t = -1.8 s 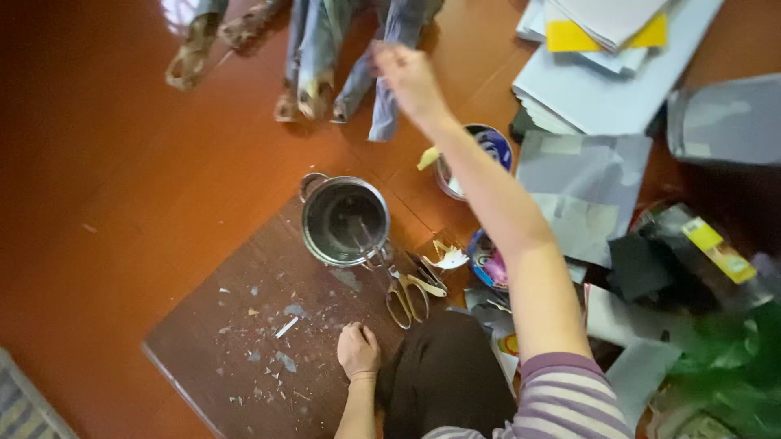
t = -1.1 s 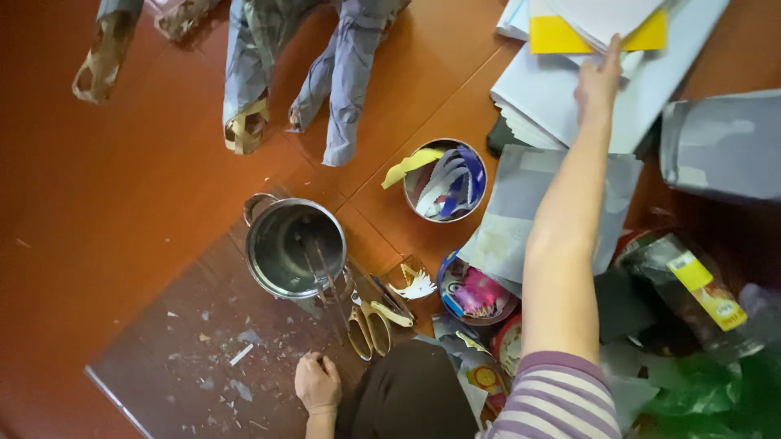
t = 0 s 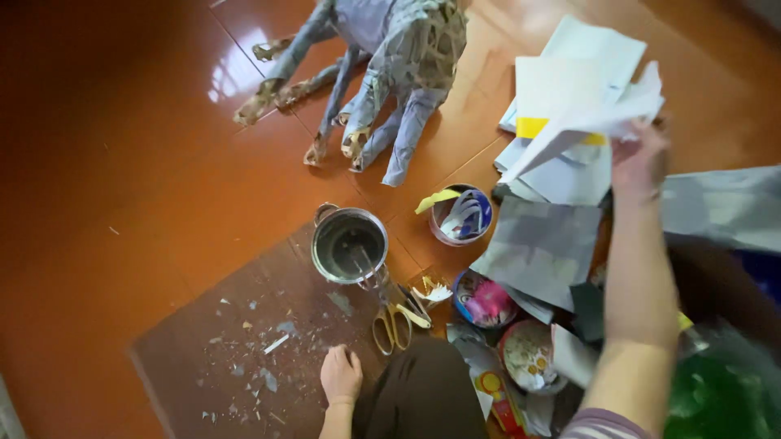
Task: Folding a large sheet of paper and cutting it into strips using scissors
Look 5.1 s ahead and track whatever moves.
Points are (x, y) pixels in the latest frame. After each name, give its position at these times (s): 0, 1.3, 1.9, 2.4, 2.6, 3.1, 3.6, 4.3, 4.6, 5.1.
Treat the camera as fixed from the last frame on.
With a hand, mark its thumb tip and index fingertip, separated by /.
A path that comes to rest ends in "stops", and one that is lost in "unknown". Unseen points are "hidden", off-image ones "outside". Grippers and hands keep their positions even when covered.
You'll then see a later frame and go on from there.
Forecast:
large red-and-white paper sheets: (598, 118) outside outside outside outside outside outside outside outside outside
left hand: (352, 351)/(347, 351) outside/(200, 432) outside outside outside outside outside outside outside outside
right hand: (627, 120)/(644, 95) outside outside outside (354, 412)/(354, 413) outside (346, 383)/(342, 369) (323, 406)/(321, 398) (339, 390)/(338, 370) outside/(289, 436)

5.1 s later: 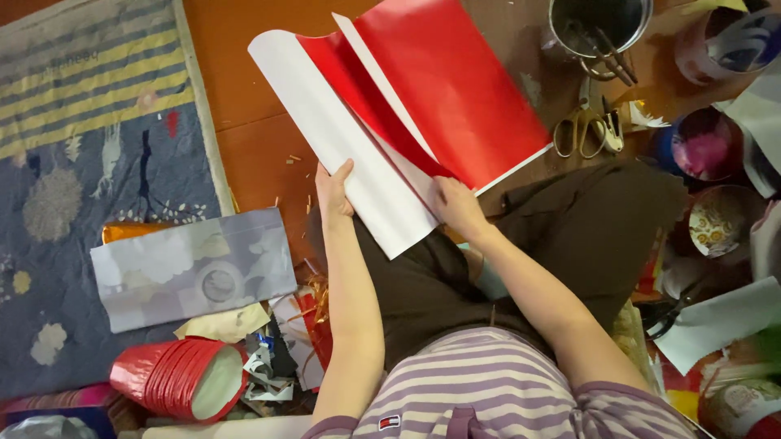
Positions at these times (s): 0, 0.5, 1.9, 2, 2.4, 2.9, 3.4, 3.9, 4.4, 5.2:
large red-and-white paper sheets: (397, 122) (401, 121) (405, 110) (403, 109) (398, 101) (393, 98) (336, 143) (332, 177) (343, 150) (326, 158)
left hand: (356, 157)/(334, 148) (353, 159)/(317, 149) (416, 173)/(420, 160) (421, 170)/(419, 157) (421, 152)/(421, 146) (426, 151)/(416, 147) (236, 219)/(184, 208) (183, 261)/(131, 233) (236, 235)/(190, 206) (241, 250)/(200, 230)
right hand: (434, 196)/(433, 181) (480, 162)/(481, 160) (471, 151)/(468, 146) (475, 150)/(472, 148) (436, 180)/(439, 148) (441, 166)/(436, 157) (495, 102)/(487, 94) (530, 114)/(526, 114) (524, 107)/(534, 104) (471, 133)/(477, 133)

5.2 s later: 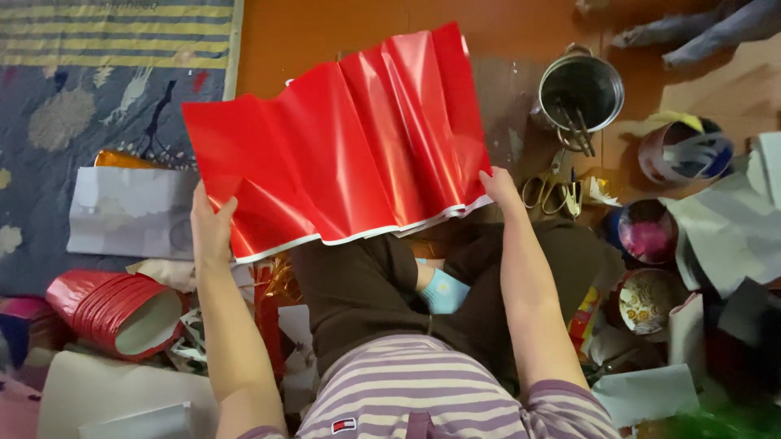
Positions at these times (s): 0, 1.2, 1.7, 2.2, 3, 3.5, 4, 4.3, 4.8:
large red-and-white paper sheets: (345, 149) hidden (321, 34) (341, 50) (356, 109) (358, 104) (360, 104) (366, 103) (367, 100)
left hand: (246, 201)/(216, 170) (301, 203)/(355, 177) (235, 164)/(252, 155) (167, 125)/(167, 112) (240, 172)/(229, 182) (336, 154)/(325, 140) (432, 195)/(441, 174) stops

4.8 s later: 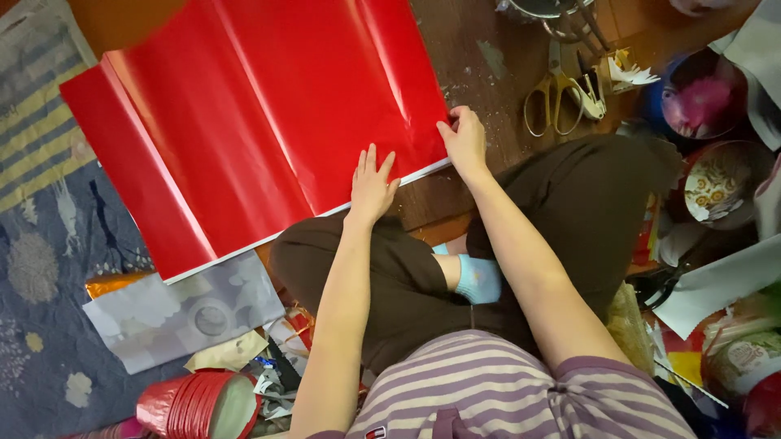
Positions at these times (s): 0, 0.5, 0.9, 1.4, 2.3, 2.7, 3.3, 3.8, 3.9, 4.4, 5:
left hand: (398, 181)/(393, 155) (397, 181)/(393, 155) (396, 179)/(389, 156) (407, 177)/(388, 146) (442, 121)/(430, 138) (438, 131)/(433, 134) (420, 138)/(430, 136) (430, 136)/(428, 138) stops
right hand: (438, 125)/(449, 116) (435, 126)/(443, 126) (441, 125)/(449, 128) (444, 133)/(454, 125) (443, 155)/(450, 152) (437, 159)/(447, 156) (441, 156)/(451, 155) (445, 149)/(454, 156) (450, 150)/(455, 153) (445, 148)/(456, 145) (444, 155)/(451, 156)

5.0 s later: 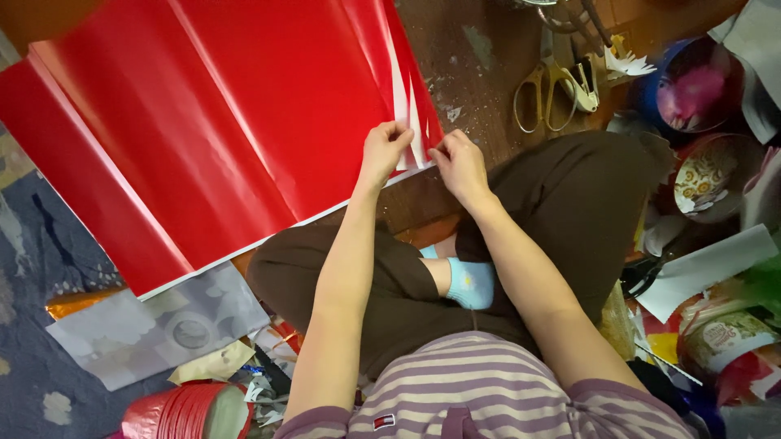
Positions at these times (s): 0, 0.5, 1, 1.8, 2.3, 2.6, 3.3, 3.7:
large red-and-white paper sheets: (223, 116) (227, 112) (225, 115) (209, 113) (202, 129) (185, 129) (266, 124) (170, 104)
left hand: (413, 134)/(411, 137) (420, 132)/(406, 132) (405, 135)/(386, 79) (407, 128)/(396, 94) (409, 148)/(402, 110) (386, 183)/(339, 148) (296, 229)/(294, 197) (173, 262)/(155, 235)
right hand: (429, 152)/(437, 153) (406, 170)/(406, 167) (429, 148)/(434, 137) (411, 97)/(412, 89) (370, 57)/(376, 51) (345, 8)/(344, 1) (466, 106)/(466, 86) (424, 169)/(377, 81)

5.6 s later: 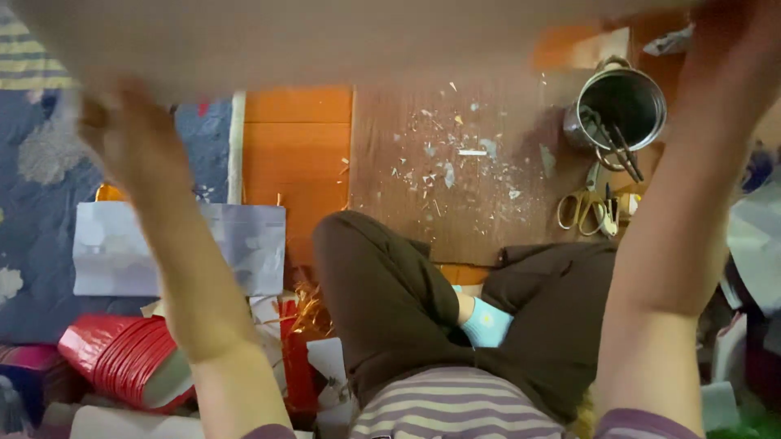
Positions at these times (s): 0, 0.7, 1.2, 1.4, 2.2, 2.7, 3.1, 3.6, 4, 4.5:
large red-and-white paper sheets: (354, 37) (435, 121) (436, 118) (436, 114) (440, 105) (440, 105) (438, 102) (429, 99) stops
left hand: (141, 82)/(138, 83) (342, 198)/(336, 203) (343, 185)/(335, 198) (344, 183)/(335, 197) (346, 181)/(338, 197) (347, 179)/(338, 192) (372, 177)/(365, 161) (455, 200)/(455, 176) (455, 195)/(454, 174) (454, 193)/(454, 172)
right hand: (729, 6)/(714, 1) (527, 202)/(530, 207) (526, 187)/(531, 198) (527, 185)/(532, 197) (534, 185)/(535, 185) (527, 188)/(527, 167) (527, 188)/(523, 168) (519, 184)/(517, 165) stops

